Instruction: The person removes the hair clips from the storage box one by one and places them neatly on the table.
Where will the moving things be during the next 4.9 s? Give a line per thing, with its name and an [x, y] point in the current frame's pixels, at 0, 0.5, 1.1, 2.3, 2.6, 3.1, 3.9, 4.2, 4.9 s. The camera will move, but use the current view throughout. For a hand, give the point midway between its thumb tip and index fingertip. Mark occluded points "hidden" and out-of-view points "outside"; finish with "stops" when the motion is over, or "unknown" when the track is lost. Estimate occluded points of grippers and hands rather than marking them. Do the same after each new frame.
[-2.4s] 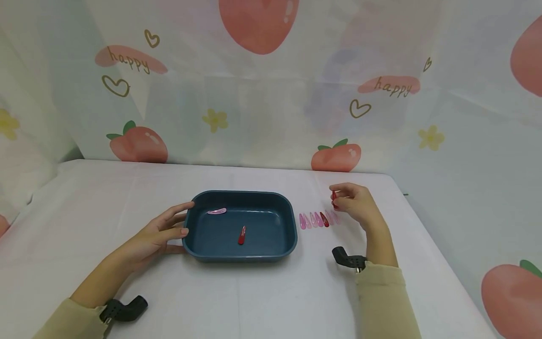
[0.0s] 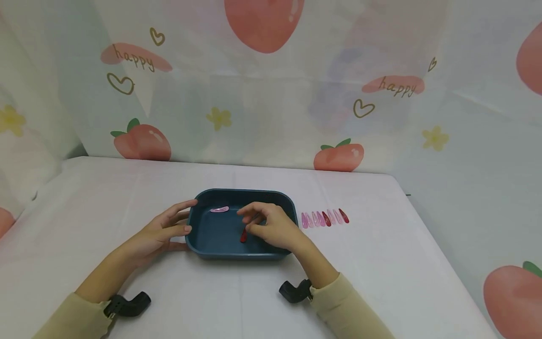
red hair clip: [244, 234] [245, 235] hidden hidden [261, 215] [271, 206] [301, 203] [315, 196] [336, 193]
right hand: [253, 220] [252, 228] [253, 234] [261, 220] [267, 212] [276, 200] [307, 197] [323, 191] [343, 190]

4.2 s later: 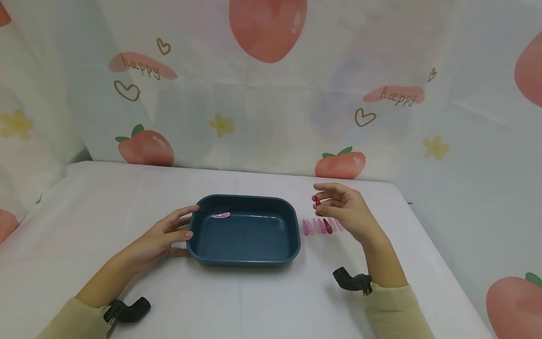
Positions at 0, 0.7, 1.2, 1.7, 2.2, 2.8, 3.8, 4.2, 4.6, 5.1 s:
red hair clip: [317, 202] [338, 200] [349, 206] [354, 215] [353, 222] stops
right hand: [325, 198] [344, 197] [354, 200] [359, 209] [358, 215] [357, 207] [283, 201] [256, 204] [236, 212] [226, 221]

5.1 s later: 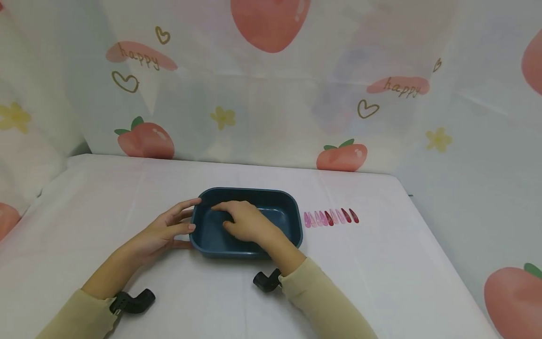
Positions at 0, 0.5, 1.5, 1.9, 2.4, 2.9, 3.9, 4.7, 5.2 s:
pink hair clip: hidden hidden [232, 224] [232, 219] [248, 206] [268, 201] [294, 195] [319, 185] [331, 183]
right hand: [229, 214] [234, 221] [240, 221] [240, 217] [254, 205] [274, 199] [301, 192] [325, 180] [338, 178]

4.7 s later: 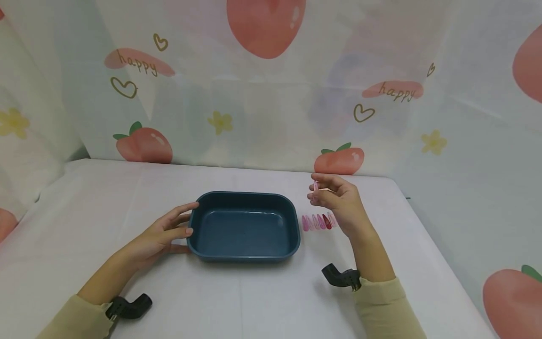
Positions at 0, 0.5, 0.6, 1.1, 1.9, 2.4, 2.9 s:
pink hair clip: [316, 188] [328, 186] [331, 186] [345, 188] [352, 195] [355, 200] [359, 213]
right hand: [322, 183] [334, 181] [337, 181] [349, 183] [359, 187] [363, 192] [366, 204]

